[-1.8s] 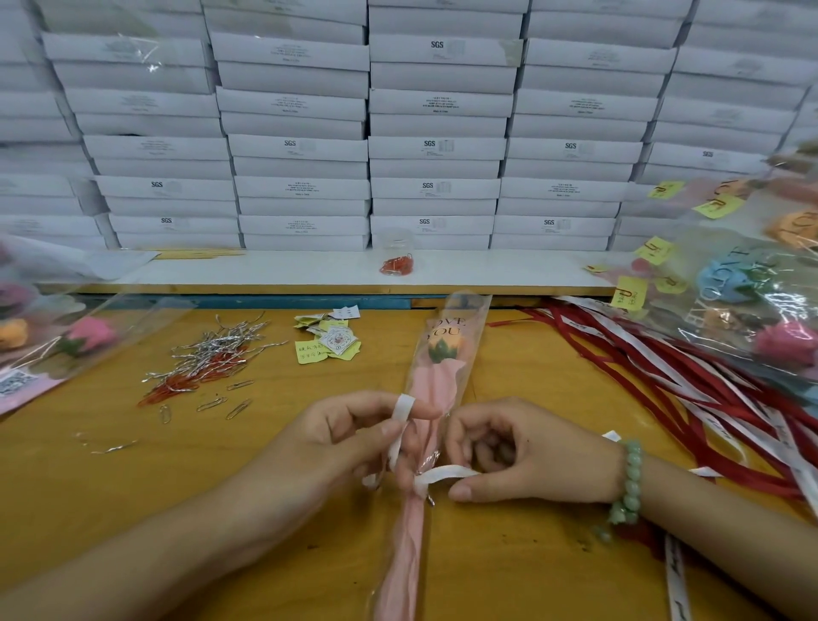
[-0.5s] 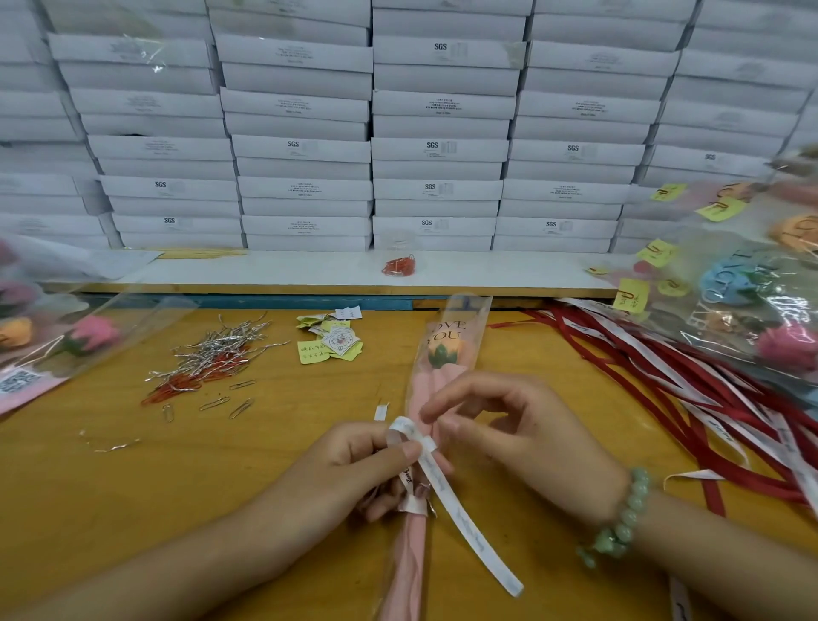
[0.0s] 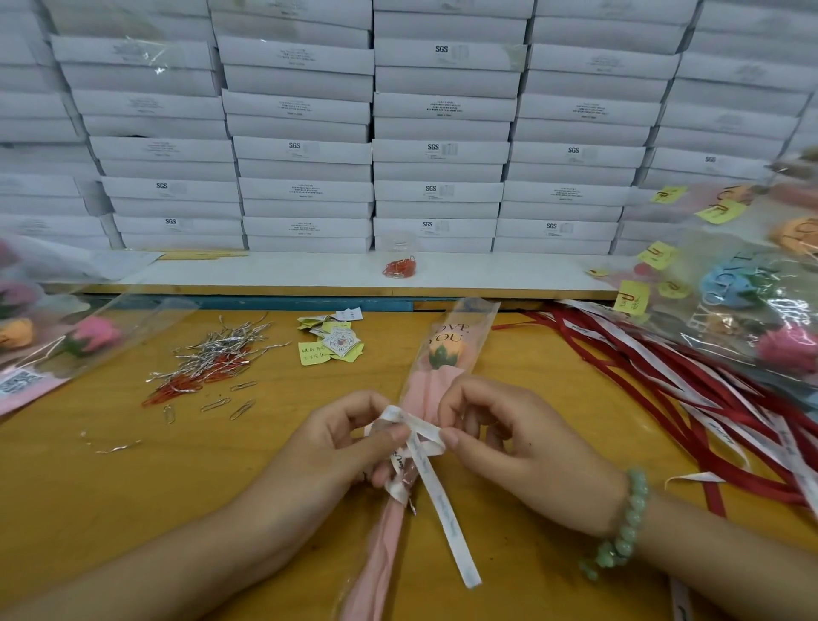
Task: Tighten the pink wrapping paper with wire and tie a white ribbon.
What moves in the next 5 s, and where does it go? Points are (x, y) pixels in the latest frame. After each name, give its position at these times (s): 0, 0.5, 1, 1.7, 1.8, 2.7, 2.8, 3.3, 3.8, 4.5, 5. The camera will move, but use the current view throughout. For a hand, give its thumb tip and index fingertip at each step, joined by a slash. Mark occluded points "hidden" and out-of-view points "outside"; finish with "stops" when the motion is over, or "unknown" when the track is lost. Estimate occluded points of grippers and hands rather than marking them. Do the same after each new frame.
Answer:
white printed ribbon: (414, 442) (418, 449) (411, 452) (416, 454) (416, 456) (433, 454) (433, 453) (429, 453) (433, 457) (435, 454) (432, 466)
left hand: (411, 436)/(415, 436) (410, 433)/(431, 416) (416, 453)/(425, 427) (411, 447)/(413, 432) (410, 448)/(416, 432) (429, 464)/(434, 460) (427, 464)/(432, 458) (409, 462)/(421, 463) (409, 464)/(422, 467) (414, 476)/(418, 484) (410, 474)/(421, 482)
right hand: (437, 433)/(438, 438) (434, 453)/(436, 450) (438, 450)/(418, 453) (429, 444)/(425, 440) (419, 456)/(425, 446) (424, 459)/(419, 428) (420, 456)/(419, 432) (437, 449)/(428, 428) (430, 455)/(428, 435) (428, 451)/(421, 440) (435, 461)/(433, 443)

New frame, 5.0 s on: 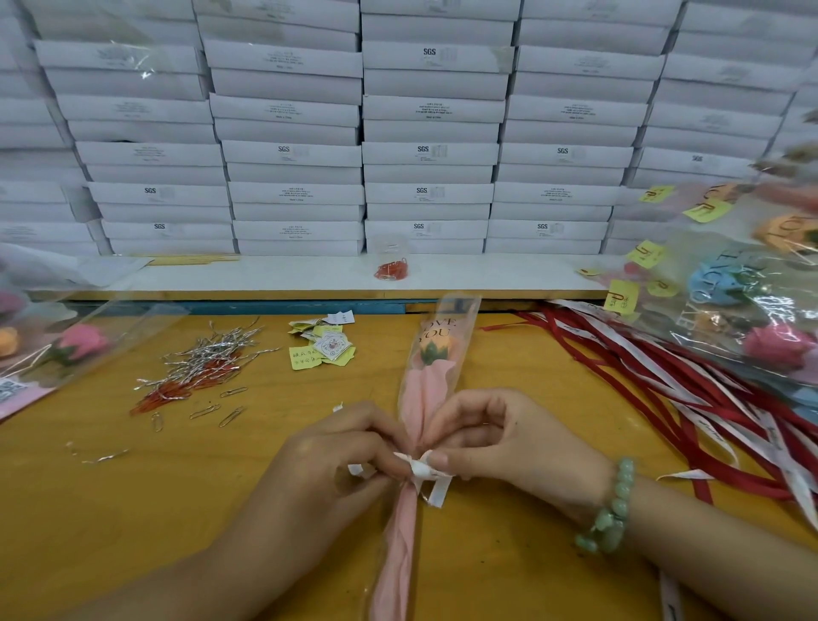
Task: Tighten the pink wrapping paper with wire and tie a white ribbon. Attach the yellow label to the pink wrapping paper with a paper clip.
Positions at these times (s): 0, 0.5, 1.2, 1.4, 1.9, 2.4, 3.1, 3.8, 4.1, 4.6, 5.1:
orange rose in pink wrapping and clear sleeve: (418, 416) (433, 424) (441, 426) (443, 425) (439, 423) (412, 458) (429, 545) (436, 560) (430, 569) (420, 582) (415, 580)
white printed ribbon: (423, 470) (433, 470) (447, 463) (447, 462) (440, 464) (393, 511) hidden hidden hidden hidden hidden
yellow handwritten label: (304, 357) (304, 357) (304, 357) (304, 357) (304, 357) (304, 357) (304, 357) (304, 357) (306, 358) (291, 384) (298, 387)
left hand: (401, 478)/(411, 487) (406, 488)/(406, 488) (392, 486)/(390, 479) (392, 484)/(390, 476) (391, 469)/(375, 462) (363, 426)/(382, 425) (383, 447)/(416, 404) (359, 432)/(391, 391) (302, 383)/(307, 342) (297, 387)/(300, 358) (302, 388)/(311, 368)
right hand: (426, 465)/(424, 447) (464, 456)/(466, 433) (495, 451)/(490, 435) (494, 449)/(487, 435) (487, 363)/(459, 344) (484, 364)/(450, 406) (460, 437)/(469, 506) (435, 346)/(429, 357) (433, 350)/(424, 365) (411, 382)/(433, 395) (411, 395)/(409, 383)

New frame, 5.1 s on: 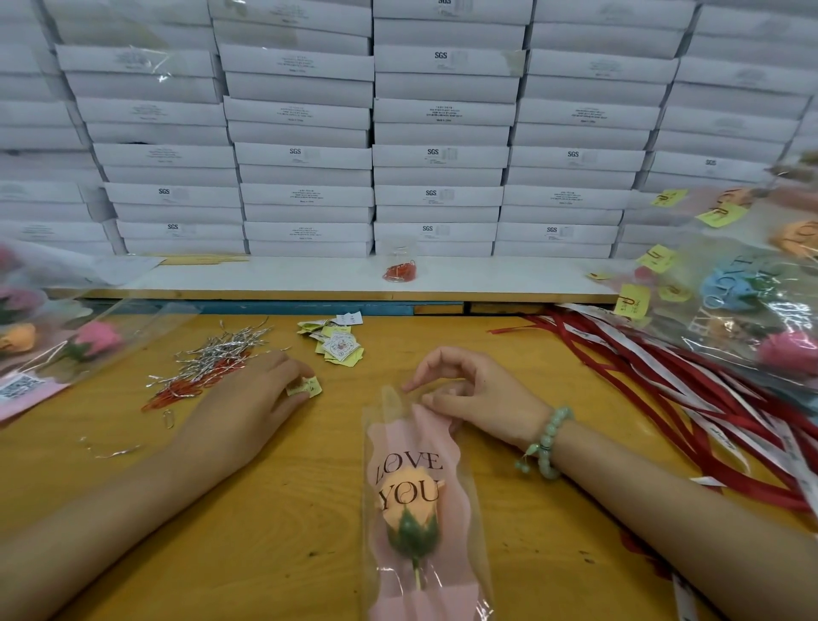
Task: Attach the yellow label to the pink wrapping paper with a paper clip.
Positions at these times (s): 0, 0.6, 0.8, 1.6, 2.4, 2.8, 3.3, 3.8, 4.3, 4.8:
yellow handwritten label: (307, 387) (326, 393) (359, 377) (410, 394) (410, 402) stops
left hand: (311, 388)/(319, 368) (316, 407)/(328, 400) (330, 388)/(358, 365) (372, 436)/(400, 363) (215, 397)/(219, 380) (214, 390)/(213, 391) unknown
right hand: (419, 397)/(417, 385) (406, 401)/(409, 388) (412, 402)/(401, 407) (409, 396)/(404, 376) (409, 403)/(403, 389) stops

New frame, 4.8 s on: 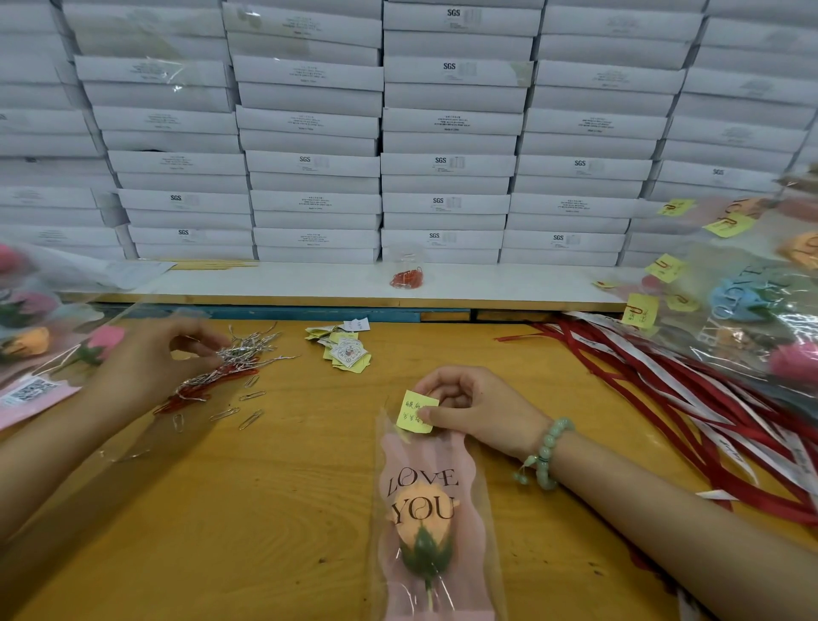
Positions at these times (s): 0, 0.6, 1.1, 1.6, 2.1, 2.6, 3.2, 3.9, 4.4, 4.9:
red paper clip: hidden hidden hidden (233, 336) (401, 378) (419, 405) (421, 388) (432, 376) (422, 384) (422, 393)
left hand: (223, 367)/(229, 349) (223, 375)/(216, 356) (222, 373)/(227, 363) (229, 341)/(227, 335) (398, 376)/(398, 384) (415, 397)/(417, 403) (416, 400)/(413, 395) (413, 404)/(421, 393) (415, 403)/(422, 394) (413, 406)/(411, 397)
right hand: (415, 414)/(409, 397) (414, 414)/(410, 398) (414, 414)/(409, 397) (417, 405)/(407, 398) (415, 407)/(413, 398) (416, 407)/(420, 401) (422, 385)/(429, 391) (435, 372)/(433, 364) (426, 386)/(426, 371) (421, 387)/(424, 376)

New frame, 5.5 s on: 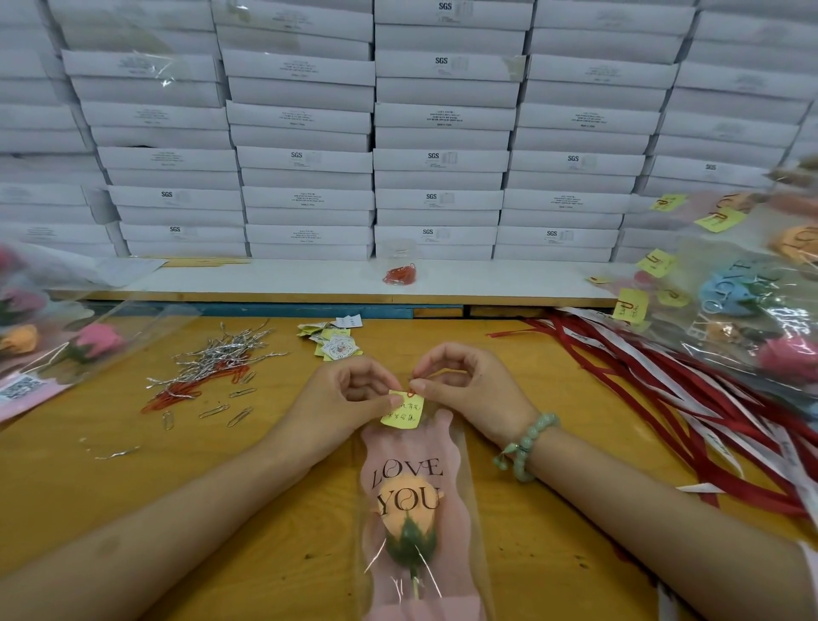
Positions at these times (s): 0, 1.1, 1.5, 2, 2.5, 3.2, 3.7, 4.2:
orange rose in pink wrapping and clear sleeve: (421, 583) (413, 584) (419, 588) (417, 589) (416, 589) (413, 576) (421, 533) (439, 495)
yellow handwritten label: (403, 410) (397, 417) (400, 413) (397, 413) (397, 413) (395, 402) (433, 353) hidden
red paper clip: (410, 391) (407, 404) (415, 383) (410, 391) (406, 395) (406, 393) (444, 351) hidden
left hand: (404, 401)/(401, 391) (400, 402)/(401, 393) (406, 399)/(400, 386) (402, 396)/(398, 384) (402, 397)/(398, 385) (394, 379)/(395, 361) (369, 448)/(400, 461) outside/(474, 496)
right hand: (408, 388)/(413, 374) (401, 391)/(408, 380) (417, 372)/(424, 360) (407, 381)/(413, 369) (406, 382)/(413, 371) (407, 383)/(407, 368) (445, 346)/(447, 338) (482, 294)/(489, 285)

